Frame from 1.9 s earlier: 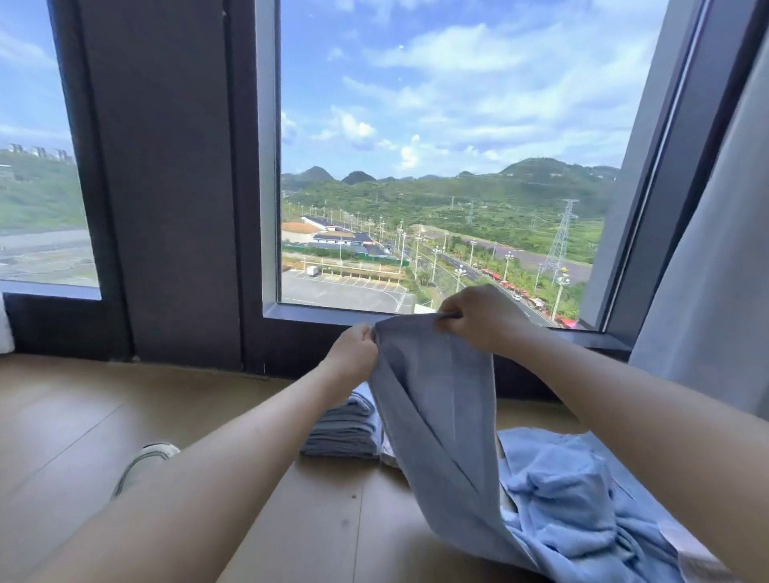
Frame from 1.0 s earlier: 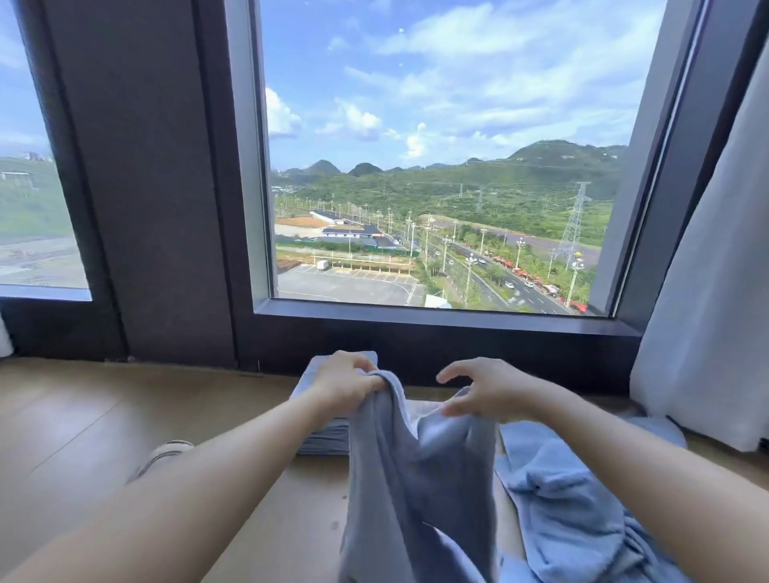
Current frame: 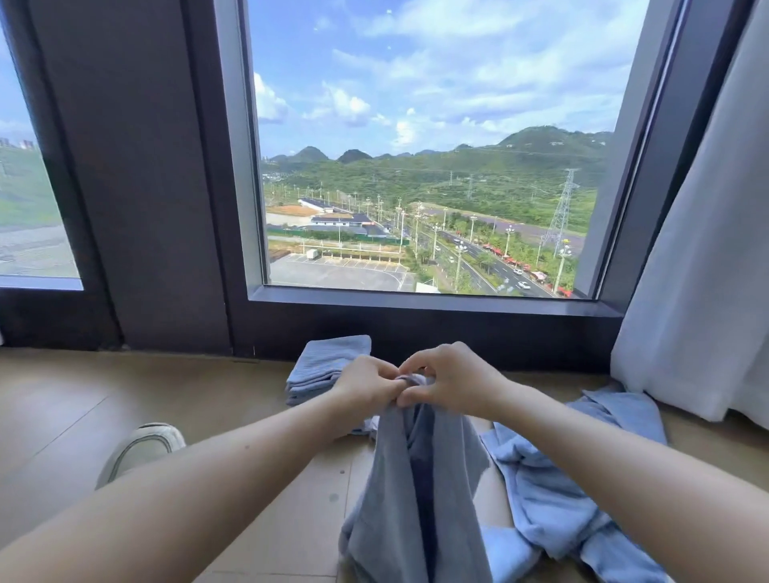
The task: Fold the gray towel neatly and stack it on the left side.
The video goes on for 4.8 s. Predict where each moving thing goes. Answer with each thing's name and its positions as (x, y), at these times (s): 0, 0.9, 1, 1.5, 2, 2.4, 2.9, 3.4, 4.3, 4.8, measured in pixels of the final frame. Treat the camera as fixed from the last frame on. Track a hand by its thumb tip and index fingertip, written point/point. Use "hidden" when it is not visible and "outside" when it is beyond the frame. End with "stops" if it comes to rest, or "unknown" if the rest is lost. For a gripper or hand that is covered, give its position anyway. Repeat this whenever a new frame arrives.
gray towel: (418, 493) (414, 463) (403, 467) (418, 446) (395, 451) (399, 464) (404, 441) (398, 445) (398, 453) (397, 457)
left hand: (418, 378)/(408, 400) (413, 356)/(399, 372) (421, 352)/(419, 363) (391, 365)/(376, 382) (418, 343)/(400, 355) (399, 351)/(393, 372) (373, 353)/(362, 366) (403, 332)/(394, 349) (401, 333)/(412, 330) (403, 341)/(418, 340)
right hand: (394, 396)/(393, 372) (418, 369)/(409, 333) (412, 363)/(401, 336) (453, 319)/(452, 317) (412, 356)/(422, 359) (420, 386)/(415, 358) (443, 332)/(443, 344) (423, 347)/(422, 349) (404, 340)/(406, 347) (402, 353)/(408, 358)

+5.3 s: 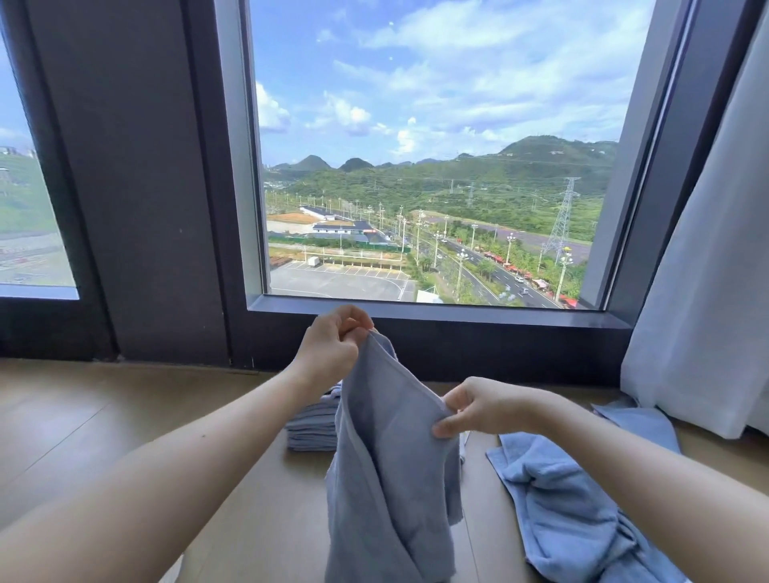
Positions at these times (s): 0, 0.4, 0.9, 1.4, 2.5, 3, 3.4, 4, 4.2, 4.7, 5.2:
gray towel: (394, 469) (397, 489) (365, 465) (388, 484) (354, 437) (380, 408) (376, 404) (379, 352) (388, 354) (384, 398) (381, 408)
left hand: (355, 328)/(372, 330) (416, 363)/(402, 364) (336, 332)/(338, 340) (401, 383)/(387, 382) (295, 323)/(297, 334) (279, 326)/(286, 325) (268, 293)/(268, 298) (259, 242)/(263, 242) (269, 240)/(271, 242) (268, 268)/(260, 282) (338, 285)/(334, 293)
right hand: (432, 429)/(437, 436) (428, 371)/(440, 386) (437, 388)/(450, 400) (428, 385)/(436, 396) (484, 362)/(491, 375) (528, 317)/(517, 326) (508, 306)/(505, 313) (513, 262)/(513, 270) (513, 257)/(518, 257) (500, 277)/(495, 295) (442, 281)/(433, 293)

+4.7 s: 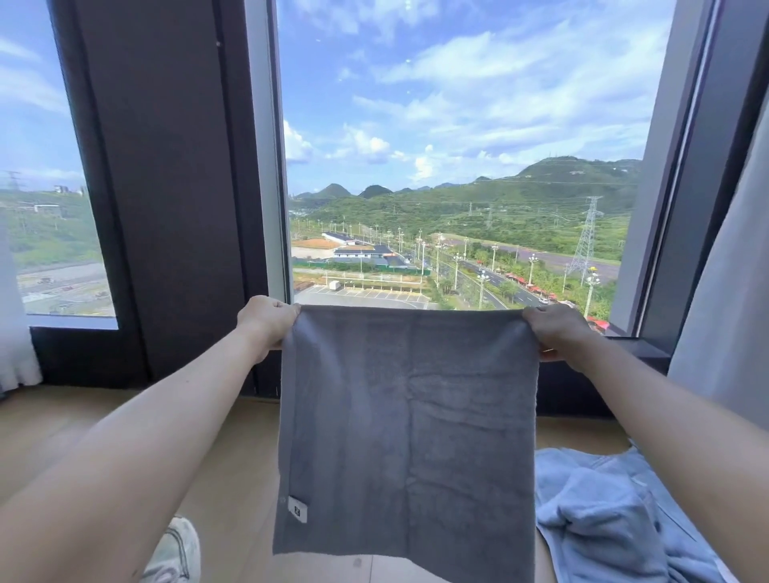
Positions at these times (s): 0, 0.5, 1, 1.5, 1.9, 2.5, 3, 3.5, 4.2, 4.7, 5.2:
gray towel: (408, 435) (406, 446) (400, 464) (398, 443) (381, 445) (404, 442) (427, 435) (440, 487) (401, 384) (403, 384) (390, 384)
left hand: (295, 304)/(288, 318) (362, 320)/(358, 328) (418, 314)/(419, 329) (388, 320)/(407, 315) (371, 312)/(387, 309) (364, 305)/(362, 310) (355, 335)/(352, 326) (415, 349)/(418, 348) (307, 296)/(318, 296) (284, 307)/(291, 309) (265, 327)/(264, 317)
right hand: (525, 310)/(520, 328) (465, 315)/(456, 327) (428, 297)/(413, 340) (430, 358)/(434, 319) (454, 396)/(463, 397) (449, 324)/(451, 320) (446, 320)/(448, 324) (412, 372)/(430, 373) (467, 369)/(483, 375) (477, 358)/(486, 359) (490, 356)/(499, 356)

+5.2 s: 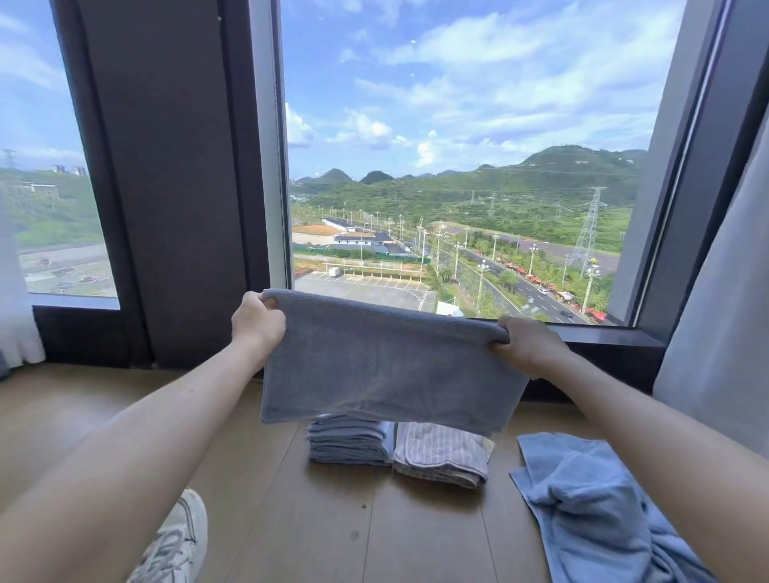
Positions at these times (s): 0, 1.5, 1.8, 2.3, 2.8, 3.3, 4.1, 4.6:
gray towel: (390, 364) (393, 376) (385, 379) (383, 375) (392, 383) (410, 395) (417, 393) (395, 341)
left hand: (268, 306)/(267, 297) (275, 312)/(278, 319) (270, 310)/(272, 317) (260, 313)/(264, 317) (274, 315)/(279, 331) (366, 312)/(365, 322) (417, 342)/(392, 315) (369, 294)/(373, 308)
right hand: (488, 339)/(498, 340) (487, 340)/(495, 335) (479, 335)/(495, 345) (490, 338)/(495, 338) (495, 335)/(515, 346) (434, 328)/(446, 330) (441, 279)/(392, 318) (426, 350)/(407, 360)

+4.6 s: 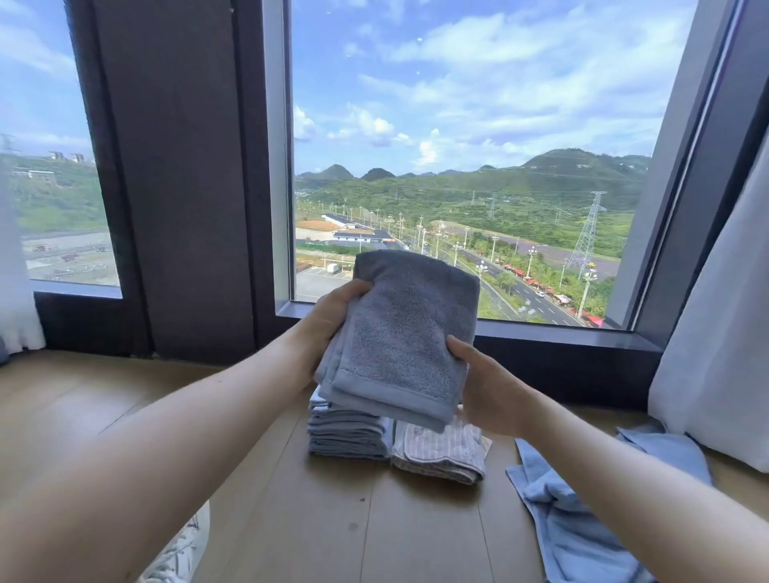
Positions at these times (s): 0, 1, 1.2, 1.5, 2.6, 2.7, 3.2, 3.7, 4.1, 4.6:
gray towel: (402, 337) (372, 341) (366, 336) (357, 349) (352, 374) (352, 374) (352, 374) (352, 374) (352, 374) hidden
gray towel: (567, 523) (567, 523) (567, 523) (567, 523) (567, 523) (567, 523) (567, 523) (612, 454) (545, 392) (406, 344)
left hand: (378, 289)/(382, 303) (336, 307)/(331, 301) (342, 316)/(340, 307) (333, 342)/(336, 320) (380, 361)/(385, 356) (420, 369)/(426, 364) (554, 464)/(544, 457) (550, 449)/(542, 449) (503, 351)/(510, 357) (388, 241)/(394, 250)
right hand: (434, 346)/(413, 356) (403, 317)/(412, 312) (394, 321)/(409, 299) (383, 337)/(387, 319) (447, 384)/(446, 372) (483, 392)/(482, 380) (577, 455)/(564, 434) (576, 442)/(564, 419) (512, 372)/(495, 356) (433, 271)/(450, 271)

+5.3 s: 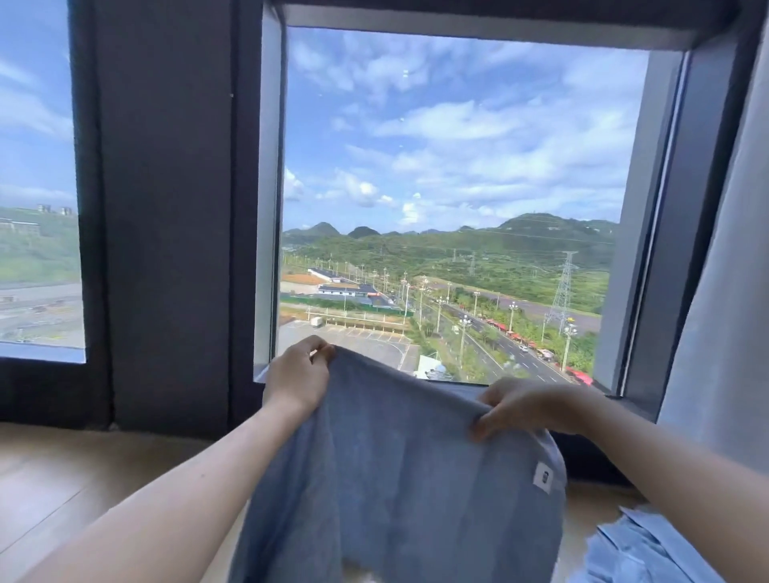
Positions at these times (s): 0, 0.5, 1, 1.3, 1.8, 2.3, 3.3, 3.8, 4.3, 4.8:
gray towel: (402, 475) (399, 514) (404, 529) (365, 530) (400, 544) (421, 553) outside outside (437, 572) outside
left hand: (327, 341)/(334, 354) (408, 409)/(394, 390) (406, 404)/(395, 415) (367, 392)/(359, 408) (391, 395)/(386, 408) (403, 426)/(394, 411) (386, 492)/(383, 500) (427, 453)/(433, 455) (393, 449)/(393, 458) (420, 439)/(424, 445)
right hand: (473, 436)/(477, 439) (444, 400)/(444, 398) (439, 426)/(436, 428) (468, 409)/(465, 426) (459, 427)/(477, 442) (459, 414)/(463, 422) (458, 434)/(459, 432) (421, 466)/(417, 456) (465, 425)/(466, 412) (415, 460)/(409, 451)

